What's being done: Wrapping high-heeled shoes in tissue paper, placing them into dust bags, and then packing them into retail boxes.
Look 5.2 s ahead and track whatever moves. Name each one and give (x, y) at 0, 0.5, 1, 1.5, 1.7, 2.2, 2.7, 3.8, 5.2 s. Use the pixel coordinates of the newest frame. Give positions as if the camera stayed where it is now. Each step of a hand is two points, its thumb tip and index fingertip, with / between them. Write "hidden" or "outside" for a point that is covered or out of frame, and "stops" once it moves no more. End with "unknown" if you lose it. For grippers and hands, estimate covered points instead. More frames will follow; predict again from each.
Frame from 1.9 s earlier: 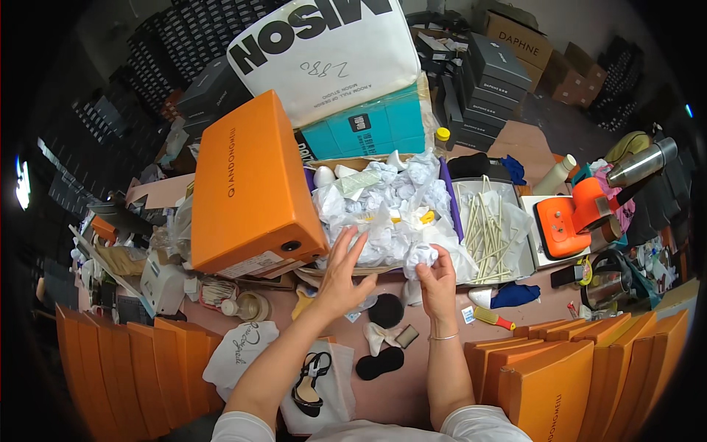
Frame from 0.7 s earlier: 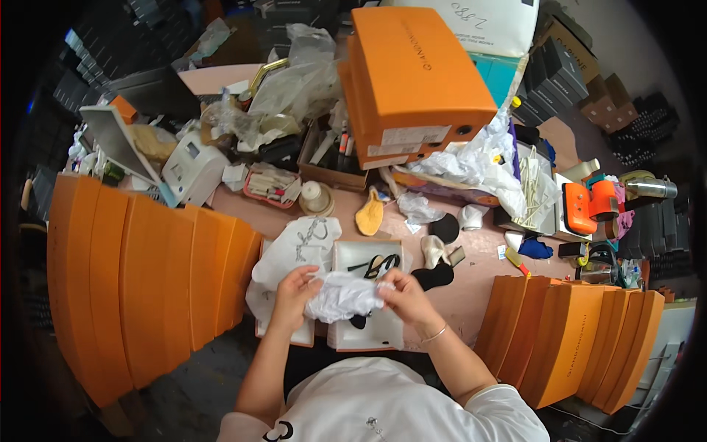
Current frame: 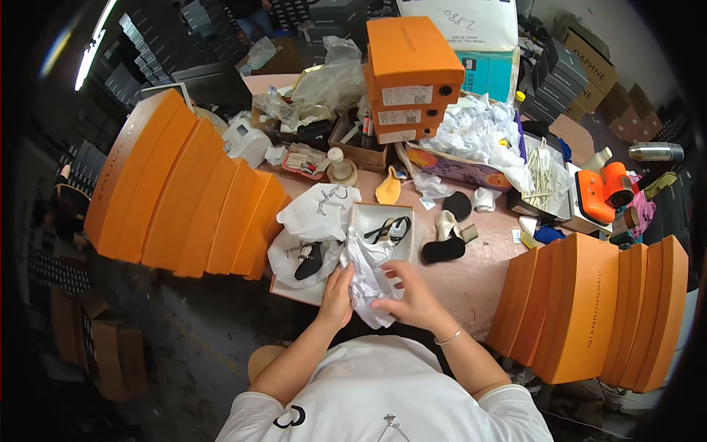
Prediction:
white tissue paper sheet: (370, 278) (377, 274) (372, 298) (372, 285) (375, 262) (360, 268) (369, 267) (374, 281) (385, 306)
small translucent white wrapping piece: (431, 186) (431, 186) (431, 186) (431, 186) (431, 186) (431, 186) (431, 191) (403, 261) hidden
left hand: (353, 267)/(361, 256) (327, 253)/(338, 253) (362, 295)/(358, 276) (359, 328)/(348, 273) (356, 266)/(367, 255) (322, 226)/(331, 222) (339, 264)/(341, 267) (376, 271)/(386, 246) (365, 268)/(378, 252)
right hand: (377, 297)/(385, 269) (410, 272)/(411, 271) (384, 280)/(384, 280) (416, 244)/(414, 243) (401, 245)/(405, 233) (380, 326)/(376, 319) (439, 193)/(441, 192) (411, 246)/(414, 232) (403, 289)/(396, 234)

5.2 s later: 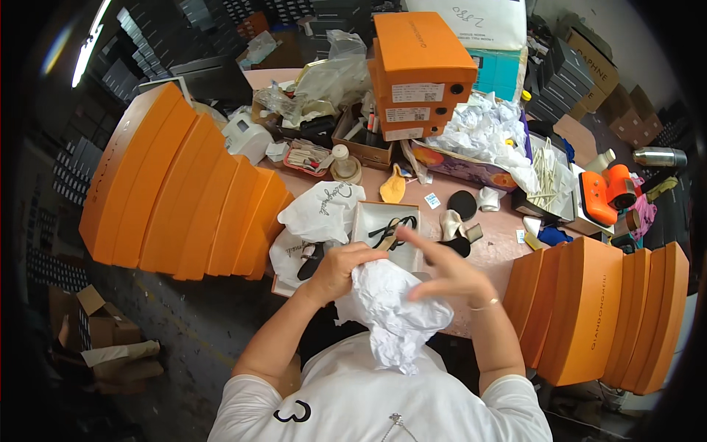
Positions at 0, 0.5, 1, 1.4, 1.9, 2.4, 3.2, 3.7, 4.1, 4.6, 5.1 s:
white tissue paper sheet: (392, 309) (382, 310) (380, 305) (371, 301) (364, 297) (376, 300) (397, 347) (389, 281) (372, 306) (374, 319) (355, 320)
black high-heeled sandal: (390, 234) (390, 234) (390, 234) (390, 234) (390, 234) (390, 234) (386, 249) (388, 259) (372, 288) (375, 293) (361, 289)
left hand: (371, 271)/(384, 254) (372, 286)/(379, 276) (377, 298)/(385, 270) (374, 299)/(381, 292) (358, 296)/(363, 280) (361, 301)/(366, 289) (387, 249)/(377, 232) (380, 252)/(396, 256) (366, 275)/(380, 279) (368, 285)/(381, 291) (361, 274)/(370, 286)
right hand: (411, 292)/(403, 235) (400, 294)/(378, 277) (382, 305)/(368, 282) (388, 301)/(373, 271) (385, 307)/(381, 281) (377, 305)/(375, 276) (395, 347)/(396, 340) (397, 289)/(395, 269) (374, 326)/(378, 292) (370, 326)/(375, 316) (369, 324)/(371, 289)

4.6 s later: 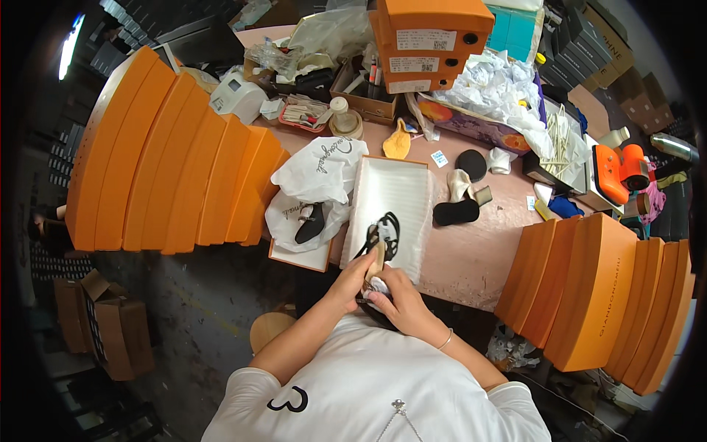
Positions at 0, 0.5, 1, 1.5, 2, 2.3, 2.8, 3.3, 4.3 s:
white tissue paper sheet: (377, 287) (356, 289) hidden hidden hidden hidden hidden hidden hidden
black high-heeled sandal: (378, 260) (362, 254) (409, 229) (448, 240) (458, 249) (461, 246) (375, 227) (382, 193) (375, 248)
white dust bag with script logo: (321, 168) (321, 168) (321, 169) (377, 180) (366, 191) (364, 187) (367, 182) stops
black oval sponge: (455, 212) (455, 212) (455, 212) (455, 212) (455, 212) (455, 212) (442, 215) (479, 172) (404, 271)
left hand: (370, 249)/(384, 256) (363, 238)/(373, 251) (314, 199)/(319, 192) (302, 146)/(308, 139) (386, 242)/(391, 209) (369, 237)/(371, 213) (355, 212)/(383, 227) (357, 177)/(395, 197) (362, 222)/(388, 232)
right hand: (373, 296)/(377, 284) (371, 294)/(373, 255) (410, 269)/(397, 256) (462, 250)/(435, 247) (472, 254)/(443, 252) (470, 261)/(441, 256) (452, 224)/(451, 206) (480, 174)/(483, 159) (412, 295)/(398, 281)

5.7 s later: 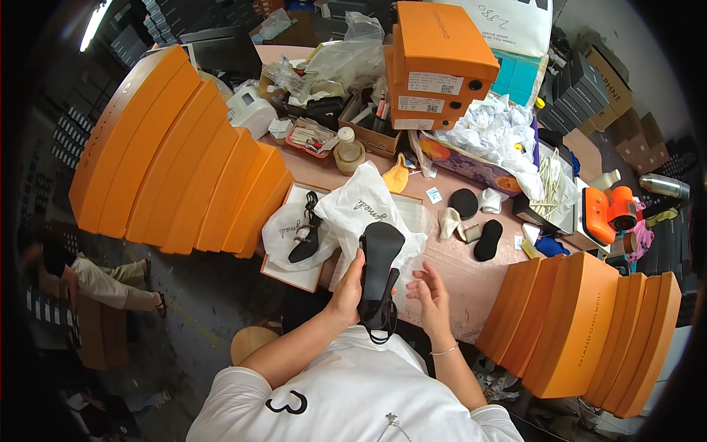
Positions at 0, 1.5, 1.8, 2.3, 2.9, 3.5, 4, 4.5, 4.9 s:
black high-heeled sandal: (379, 276) (448, 301) (442, 299) (398, 303) (422, 292) (429, 313) hidden hidden hidden
black high-heeled sandal: (307, 232) (307, 232) (307, 232) (307, 232) (307, 232) (307, 232) (307, 232) (314, 219) (311, 240)
white dust bag with script logo: (366, 210) (370, 215) (366, 216) (372, 222) (398, 231) (403, 243) (460, 299) (451, 279) (451, 279)
left hand: (356, 249)/(387, 262) (369, 273)/(371, 255) (348, 257)/(350, 250) (367, 250)/(369, 241) (405, 256)/(405, 249) (415, 294)/(424, 287) (434, 356)/(444, 342) (316, 240)/(306, 227) (300, 261)/(300, 245)
right hand: (418, 282)/(423, 263) (469, 328)/(443, 297) (463, 338)/(434, 305) (427, 315)/(400, 299) (445, 286)/(414, 283) (440, 295)/(419, 286) (437, 292)/(450, 273) (425, 346)/(423, 320) (409, 282)/(405, 268)

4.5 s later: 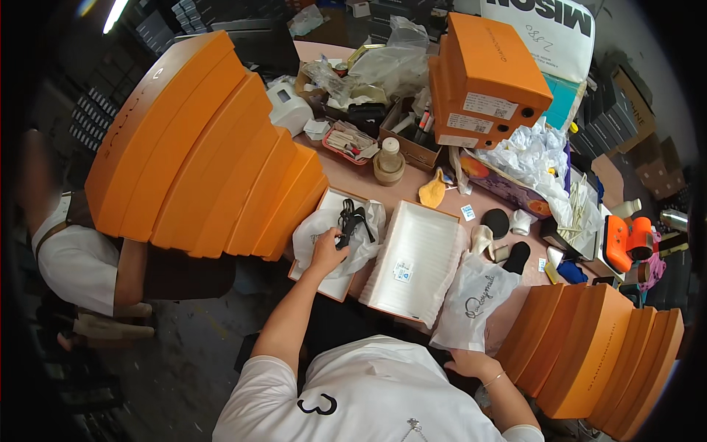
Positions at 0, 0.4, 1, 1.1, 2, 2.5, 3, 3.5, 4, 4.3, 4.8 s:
black high-heeled sandal: (348, 225) (353, 253) (434, 295) (445, 287) (452, 303) (412, 308) hidden hidden hidden hidden hidden
white dust bag with script logo: (327, 238) (327, 238) (332, 239) (336, 236) (349, 264) (394, 269) (428, 272) (335, 280) (440, 280) (400, 260) (399, 271)
white foam liner sheet: (414, 263) (414, 263) (414, 263) (414, 263) (414, 263) (414, 263) (414, 263) (414, 263) (414, 263) (414, 263) (378, 261)
left hand: (348, 247)/(338, 232) (338, 273)/(338, 255) (370, 233)/(367, 225) (378, 241)/(376, 234) (330, 252)/(336, 234) (374, 313)/(398, 304) (436, 358)/(460, 349) (309, 287)/(317, 273) (415, 315)/(410, 287) (352, 293)/(356, 299) (385, 312)/(382, 303)
right hand: (446, 361)/(446, 335) (446, 302)/(442, 286) (437, 327)/(426, 307) (446, 318)/(436, 300) (476, 329)/(433, 310) (403, 294)/(393, 284) (400, 277)/(396, 251) (332, 312)/(338, 281) (440, 287)/(433, 271) (403, 279)/(411, 277) (406, 297)/(410, 286)

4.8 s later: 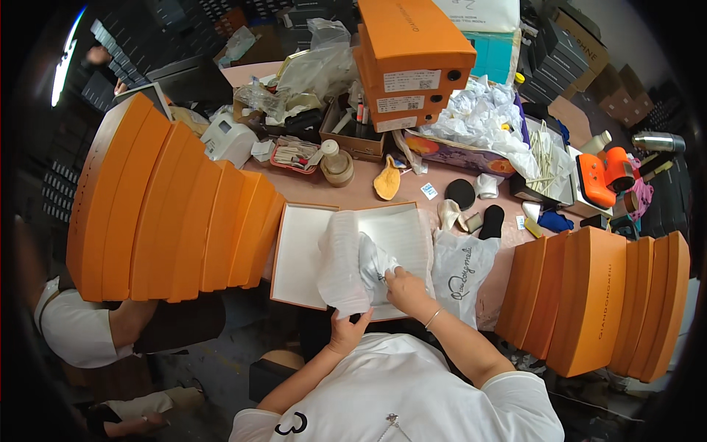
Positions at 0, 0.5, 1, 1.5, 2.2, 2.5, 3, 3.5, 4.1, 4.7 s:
white dust bag with script logo: (462, 272) (462, 272) (461, 268) (398, 277) (385, 248) (387, 250) (365, 252) (366, 248) (383, 231) hidden
white dust bag with script logo: (376, 266) (396, 286) hidden hidden hidden hidden hidden hidden hidden hidden
white foam liner sheet: (347, 263) (380, 266) (390, 267) (393, 268) (398, 271) (398, 271) (396, 263) (389, 273) (394, 261) (378, 256)
left hand: (369, 310)/(364, 302) (376, 298)/(368, 280) (399, 259)/(397, 249) (395, 276)/(407, 267) (374, 244)/(371, 238) (409, 262)/(384, 250) (388, 265)/(366, 245) (393, 267)/(372, 249) (362, 283)/(353, 263) (332, 283)/(328, 270)
right hand: (389, 289)/(391, 278) (453, 326)/(469, 303) (486, 268)/(484, 253) (390, 365)/(374, 361) (397, 262)/(399, 245) (424, 286)/(419, 278) (406, 286)/(405, 284) (402, 310)/(401, 311) (402, 265)/(407, 245) (372, 290)/(369, 254)

